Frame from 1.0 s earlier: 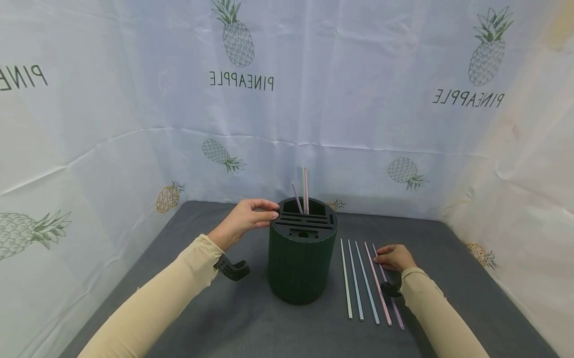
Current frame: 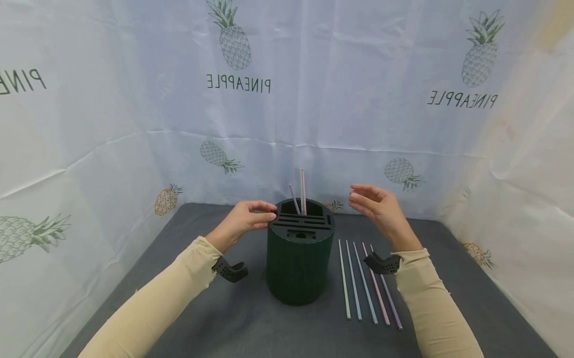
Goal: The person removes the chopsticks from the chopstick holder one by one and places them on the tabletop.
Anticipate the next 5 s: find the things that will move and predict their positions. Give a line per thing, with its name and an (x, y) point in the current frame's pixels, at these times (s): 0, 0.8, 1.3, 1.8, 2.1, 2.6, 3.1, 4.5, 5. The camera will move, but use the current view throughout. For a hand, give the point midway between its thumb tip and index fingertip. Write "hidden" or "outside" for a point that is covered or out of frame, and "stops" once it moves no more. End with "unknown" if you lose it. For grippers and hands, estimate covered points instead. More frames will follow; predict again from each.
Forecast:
purple chopstick: (296, 203) (295, 199) (295, 202) (300, 204) (317, 173) (379, 151) (393, 224) (398, 285) (396, 286)
right hand: (353, 193) (294, 203) (295, 208) (299, 198) (321, 161) (397, 122) (398, 196) (393, 264) (391, 266)

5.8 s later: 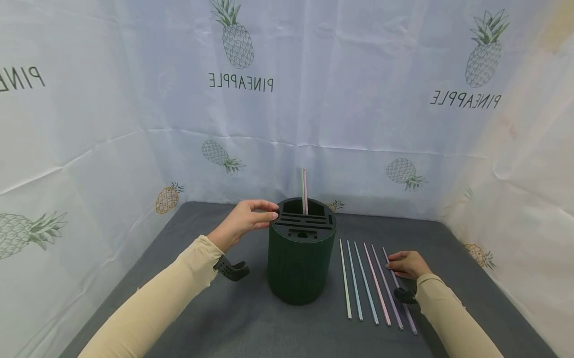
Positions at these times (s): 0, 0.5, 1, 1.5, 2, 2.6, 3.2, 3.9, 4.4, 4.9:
pink chopstick: (306, 194) (306, 194) (306, 194) (306, 194) (306, 192) (309, 195) (350, 151) (413, 230) (416, 280) (411, 289)
right hand: (392, 266) (393, 226) (356, 168) (315, 173) (306, 184) (309, 178) (371, 121) (413, 197) (409, 250) (402, 262)

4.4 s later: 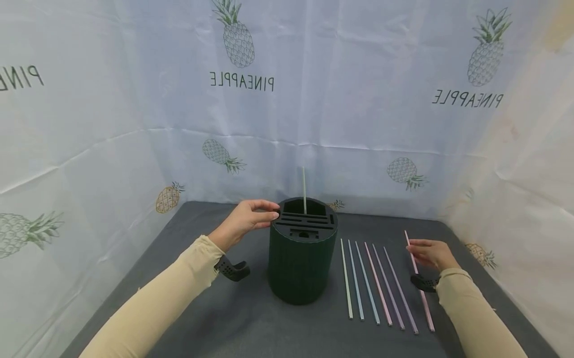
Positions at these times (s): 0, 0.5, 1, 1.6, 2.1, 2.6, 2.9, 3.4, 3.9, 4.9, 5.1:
pink chopstick: (419, 279) (414, 289) stops
pale green chopstick: (304, 193) (304, 193) (304, 193) (304, 193) (304, 193) (304, 193) (304, 193) (304, 193) (304, 192) (308, 193) (316, 181)
right hand: (411, 250) (403, 262) (400, 265) (401, 266) (403, 255) (389, 201) (366, 170) (321, 161) (305, 177) (311, 166) (325, 146)

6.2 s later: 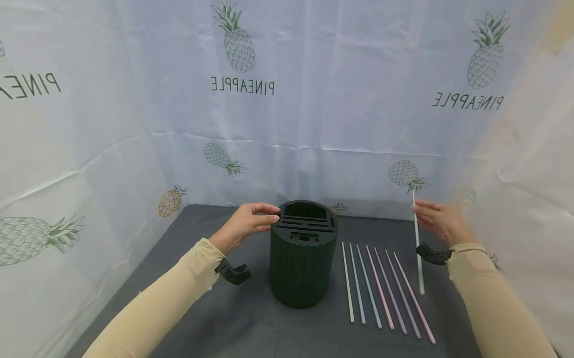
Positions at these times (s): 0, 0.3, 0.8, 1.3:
pale green chopstick: (417, 240) (426, 271) (429, 293) (429, 300)
right hand: (417, 206) (417, 238) (415, 261) (414, 269)

